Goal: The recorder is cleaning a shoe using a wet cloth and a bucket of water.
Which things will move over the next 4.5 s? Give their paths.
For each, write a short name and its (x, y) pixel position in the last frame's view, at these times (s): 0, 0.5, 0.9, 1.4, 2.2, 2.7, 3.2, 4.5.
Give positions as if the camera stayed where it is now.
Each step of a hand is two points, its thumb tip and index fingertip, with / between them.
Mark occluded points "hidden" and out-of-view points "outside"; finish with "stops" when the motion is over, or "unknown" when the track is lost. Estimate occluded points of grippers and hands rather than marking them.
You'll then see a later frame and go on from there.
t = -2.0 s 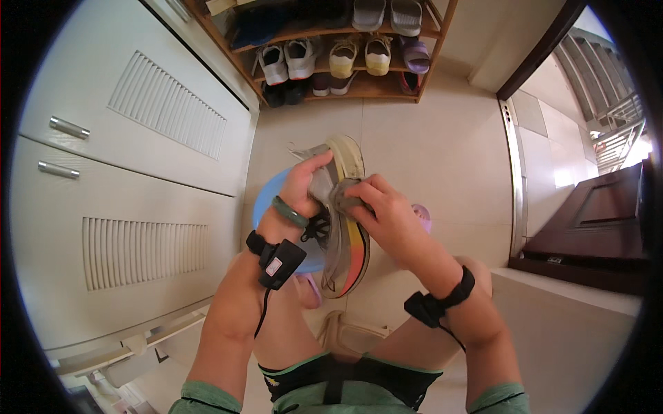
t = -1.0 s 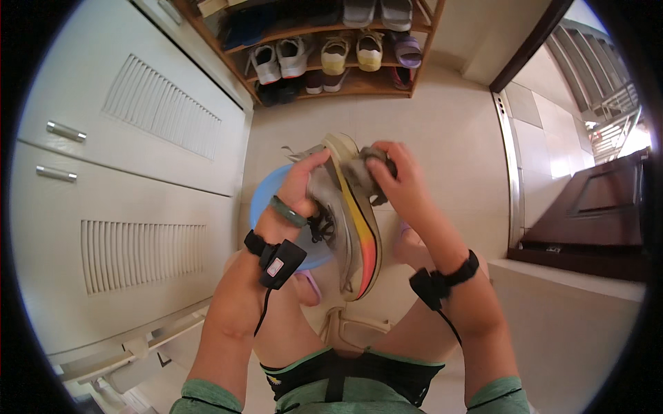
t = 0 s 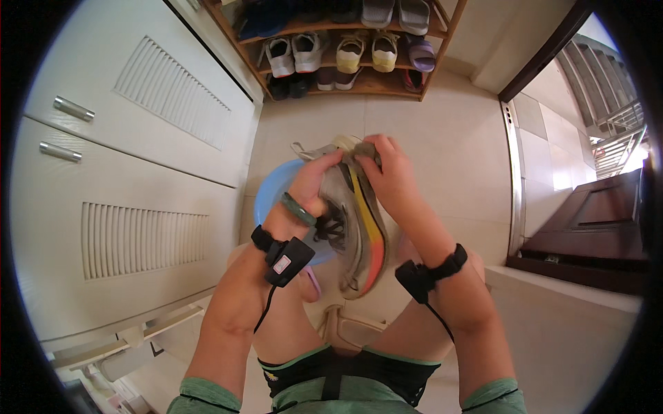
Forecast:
gray running shoe with yellow and pink stripe: (350, 217) (348, 222) (349, 224) (344, 215) (350, 212) (360, 197) (343, 161) (309, 143)
gray cleaning cloth: (364, 153) (365, 154) (372, 144) (369, 147) (380, 165) (382, 157) (368, 143) (396, 145)
left hand: (334, 146)/(352, 148) (339, 157)/(356, 160) (340, 157)/(359, 160) (329, 144)/(353, 144) (327, 138)/(351, 139) (336, 139)/(357, 140) (332, 143)/(344, 135) (292, 130)/(307, 121)
right hand: (363, 162)/(364, 148) (365, 157)/(368, 143) (373, 147)/(375, 134) (368, 146)/(372, 131) (376, 174)/(376, 158) (379, 156)/(382, 141) (372, 144)/(378, 132) (399, 134)/(397, 128)

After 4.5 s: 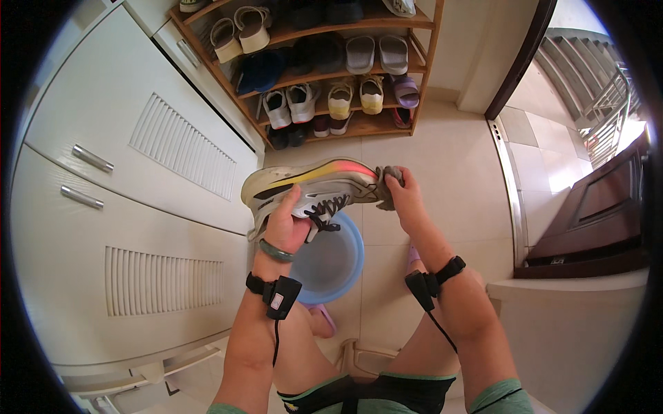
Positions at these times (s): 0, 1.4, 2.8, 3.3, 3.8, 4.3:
gray running shoe with yellow and pink stripe: (309, 193) (307, 177) (306, 172) (300, 178) (314, 177) (317, 182)
gray cleaning cloth: (387, 184) (395, 179) (381, 201) (362, 151) (388, 175) (378, 153)
left hand: (293, 183)/(306, 173) (287, 183)/(294, 169) (274, 178)/(285, 165) (272, 181)/(285, 168) (271, 174)/(297, 165) (290, 179)/(312, 171)
right hand: (388, 174)/(387, 169) (396, 174)/(393, 164) (389, 193)/(383, 184) (385, 161)/(381, 145) (388, 169)/(384, 156) (380, 158)/(386, 142)

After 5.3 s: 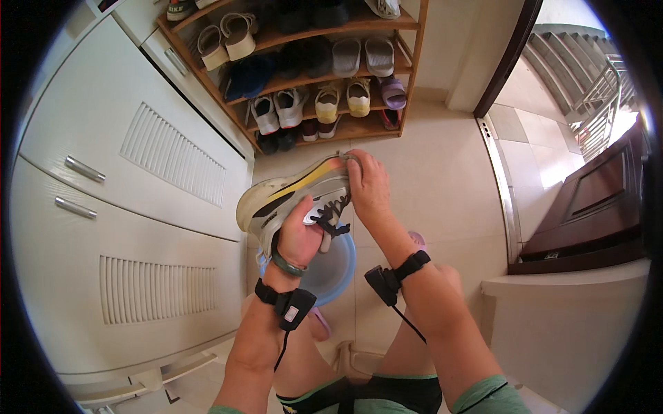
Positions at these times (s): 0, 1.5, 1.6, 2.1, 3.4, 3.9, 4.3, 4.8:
gray running shoe with yellow and pink stripe: (293, 195) (323, 189) (327, 191) (330, 190) (307, 183) (325, 185) (312, 182) (322, 190)
gray cleaning cloth: (349, 159) (373, 167) (366, 167) (386, 160) (373, 154) (356, 146) (339, 210) (352, 163)
left hand: (306, 191)/(318, 182) (293, 184)/(312, 171) (305, 186)/(325, 176) (305, 180)/(326, 172) (290, 182)/(308, 182) (300, 182)/(321, 177) (282, 177)/(299, 174) (297, 185)/(313, 182)
right hand: (352, 162)/(353, 152) (366, 176)/(371, 169) (367, 171)/(370, 163) (374, 166)/(377, 156) (371, 156)/(374, 141) (358, 156)/(360, 138) (344, 214)/(341, 205) (341, 180)/(347, 178)

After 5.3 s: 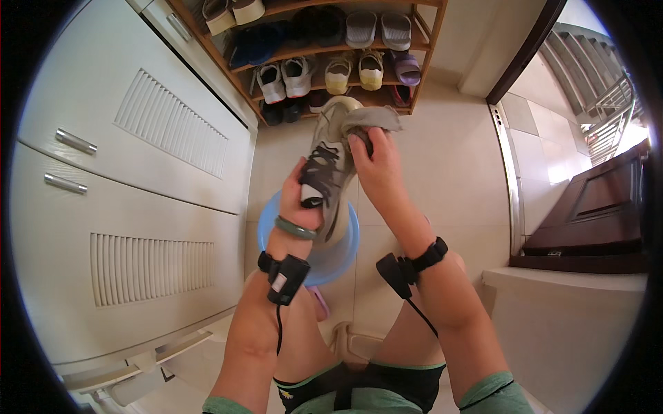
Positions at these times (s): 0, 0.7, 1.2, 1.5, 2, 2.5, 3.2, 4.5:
gray running shoe with yellow and pink stripe: (330, 166) (340, 166) (312, 155) (325, 160) (335, 159) (307, 173) (307, 180) (304, 189)
gray cleaning cloth: (368, 123) (377, 123) (335, 209) (378, 135) (399, 123) (374, 116) (373, 138) (367, 146)
left hand: (301, 157)/(318, 154) (305, 159)/(316, 156) (284, 157)/(289, 154) (296, 157)/(307, 152) (339, 170)/(348, 172) (343, 180)/(341, 168) (342, 179)/(342, 180) (341, 192)/(340, 179)
right hand: (354, 139)/(359, 135) (371, 137)/(374, 128) (332, 230)/(331, 224) (375, 146)/(372, 142) (396, 130)/(391, 126) (374, 135)/(375, 129) (387, 154)/(382, 147) (379, 151)/(375, 142)

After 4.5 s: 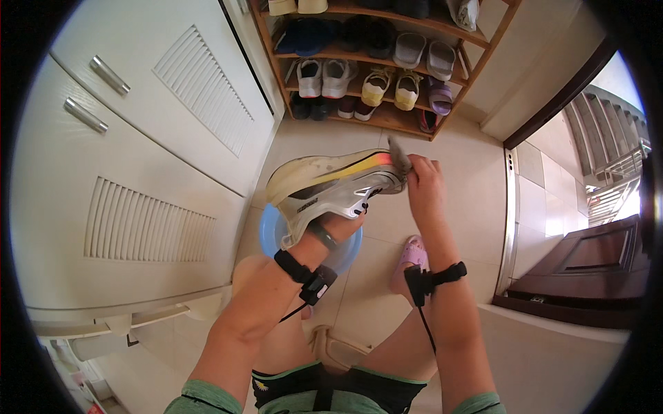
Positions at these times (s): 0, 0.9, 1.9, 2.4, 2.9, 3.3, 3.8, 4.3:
gray running shoe with yellow and pink stripe: (328, 186) (340, 169) (353, 184) (365, 211) (362, 213) (368, 219) (365, 225) (355, 201)
gray cleaning cloth: (399, 160) (406, 172) (397, 176) (361, 180) (379, 166) (391, 167) (372, 182) (384, 204)
left hand: (363, 198)/(365, 186) (353, 205)/(348, 184) (364, 200)/(353, 192) (369, 196)/(369, 177) (367, 215)/(380, 186) (373, 221)/(388, 198) (382, 200)/(389, 189) (372, 211)/(377, 204)
right hand: (409, 168)/(407, 159) (417, 161)/(412, 158) (407, 168)/(402, 163) (370, 186)/(369, 174) (380, 172)/(380, 165) (397, 165)/(394, 164) (381, 191)/(381, 176) (389, 189)/(388, 187)

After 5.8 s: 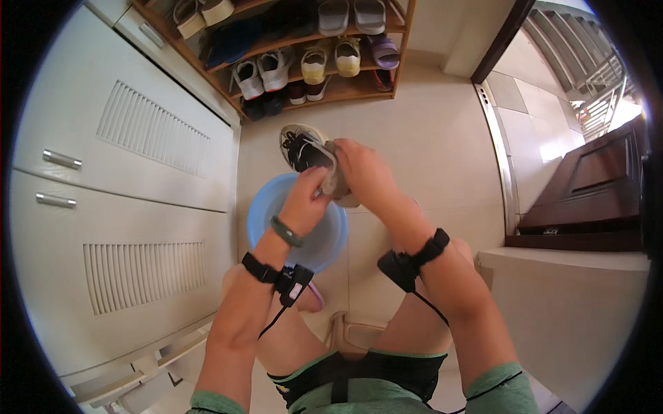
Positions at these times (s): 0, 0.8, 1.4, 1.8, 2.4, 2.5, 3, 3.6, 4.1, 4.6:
gray running shoe with yellow and pink stripe: (314, 157) (303, 182) (286, 192) (310, 194) (324, 204) (323, 200) (330, 211) (321, 215) (325, 230) (325, 231)
gray cleaning cloth: (336, 155) (329, 148) (335, 155) (311, 160) (340, 163) (335, 151) (320, 159) (324, 171) (328, 169) (325, 179)
left hand: (333, 191)/(339, 174) (319, 165)/(315, 154) (333, 186)/(331, 175) (302, 155)/(301, 152) (334, 185)/(335, 168) (317, 168)/(318, 156) (289, 156)/(304, 151) (297, 155)/(309, 157) (306, 159)/(319, 164) (309, 160)/(326, 163)
right hand: (345, 148)/(344, 145) (334, 154)/(330, 134) (334, 151)/(332, 154) (320, 169)/(316, 153) (340, 154)/(330, 160) (341, 140)/(331, 144) (324, 166)/(315, 144) (329, 179)/(323, 153) (330, 166)/(328, 156) (329, 171)/(334, 164)

